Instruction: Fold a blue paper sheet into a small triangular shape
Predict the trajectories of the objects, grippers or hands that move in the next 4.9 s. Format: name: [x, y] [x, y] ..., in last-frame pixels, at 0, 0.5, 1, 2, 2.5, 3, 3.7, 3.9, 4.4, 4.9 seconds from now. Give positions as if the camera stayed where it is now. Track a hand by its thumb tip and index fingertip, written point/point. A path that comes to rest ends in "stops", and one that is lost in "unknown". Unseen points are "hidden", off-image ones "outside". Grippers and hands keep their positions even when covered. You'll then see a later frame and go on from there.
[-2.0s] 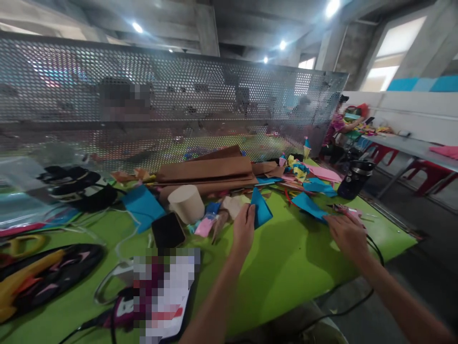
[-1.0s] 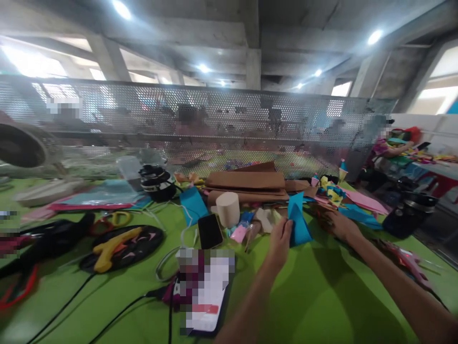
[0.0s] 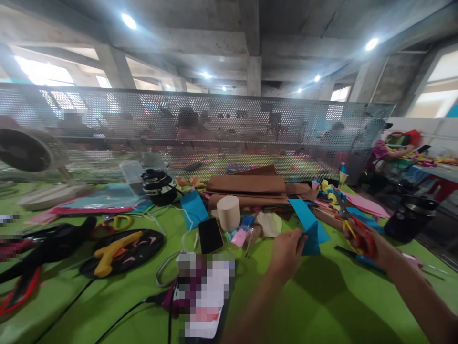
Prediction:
folded blue paper triangle: [311, 241] [316, 250] [309, 244] [306, 243] [306, 243] [306, 244] [306, 244] [305, 241] [307, 239] [310, 254]
scissors with red and yellow handles: [352, 226] [331, 225] [332, 236] hidden hidden hidden [325, 249] [329, 240] [339, 227] [326, 229]
left hand: [304, 236]/[303, 246] [311, 241]/[308, 252] [303, 229]/[298, 242] [300, 228]/[295, 241] [299, 229]/[296, 241] [300, 229]/[298, 241] [299, 229]/[295, 241] [298, 229]/[295, 241] [305, 234]/[304, 239] unknown
right hand: [350, 222]/[340, 223] [314, 237]/[320, 221] [329, 246]/[320, 235] unknown

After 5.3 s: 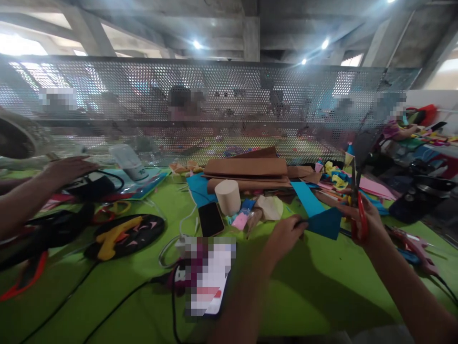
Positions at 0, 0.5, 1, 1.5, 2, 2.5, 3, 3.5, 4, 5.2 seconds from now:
folded blue paper triangle: [326, 224] [318, 212] [320, 211] [328, 213] [328, 215] [330, 215] [330, 216] [326, 216] [322, 213] [322, 208]
scissors with red and yellow handles: [359, 202] [351, 202] [345, 202] stops
left hand: [307, 224]/[304, 235] [299, 216]/[296, 228] [303, 218]/[300, 229] [304, 213]/[304, 222] [310, 221]/[306, 223] [310, 225]/[307, 223] [305, 221]/[307, 222] [314, 222]/[313, 232] [310, 217]/[311, 224] [306, 220]/[308, 220]

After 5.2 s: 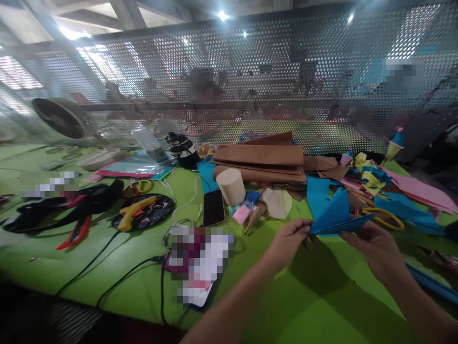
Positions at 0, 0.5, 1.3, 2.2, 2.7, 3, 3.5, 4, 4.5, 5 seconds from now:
folded blue paper triangle: [338, 216] [339, 216] [341, 241] [344, 243] [345, 244] [343, 237] [327, 218] [287, 208] [281, 212] [281, 215]
blue paper strip: [318, 196] [318, 196] [318, 196] [318, 196] [318, 196] [318, 196] [318, 196] [325, 208] [323, 209] [345, 209]
left hand: [313, 228]/[318, 227] [317, 234]/[320, 230] [318, 241]/[314, 253] [326, 244]/[321, 256] [327, 242]/[317, 254] [317, 238]/[313, 250] [304, 228]/[302, 237] [272, 212]/[271, 222] [268, 216]/[262, 211] [279, 213]/[279, 210]
right hand: [339, 232]/[341, 228] [340, 227]/[344, 215] [333, 234]/[333, 234] [341, 225]/[337, 227] [343, 224]/[338, 225] [347, 219]/[342, 221] [327, 230]/[330, 241] [328, 234]/[324, 221] [343, 220]/[342, 216] [368, 209]/[367, 207]

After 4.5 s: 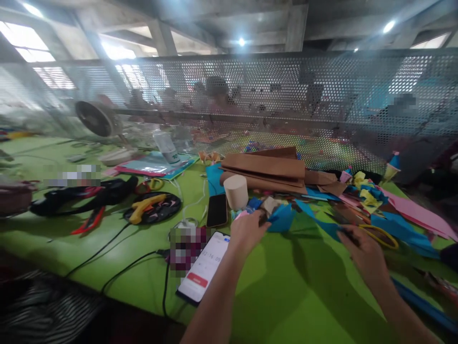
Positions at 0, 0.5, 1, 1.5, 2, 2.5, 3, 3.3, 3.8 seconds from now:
folded blue paper triangle: [281, 220] [280, 222] [282, 242] [281, 245] [283, 229] [265, 230] [265, 230] [277, 239] [281, 242]
blue paper strip: [320, 221] [340, 223] [367, 190] [345, 198] [330, 189] [344, 199] stops
left hand: [267, 223]/[262, 218] [278, 220]/[278, 217] [285, 224]/[287, 222] [285, 224]/[289, 221] [299, 241]/[301, 240] [317, 276]/[308, 269] [303, 253]/[305, 251] [273, 227]/[273, 216] [274, 235]/[276, 224]
right hand: [338, 233]/[338, 230] [362, 224]/[362, 223] [377, 208]/[376, 198] [365, 207]/[352, 201] [318, 198]/[313, 197] [306, 194]/[305, 189] [308, 200]/[311, 196] [307, 200]/[310, 195] [307, 196]/[310, 191]

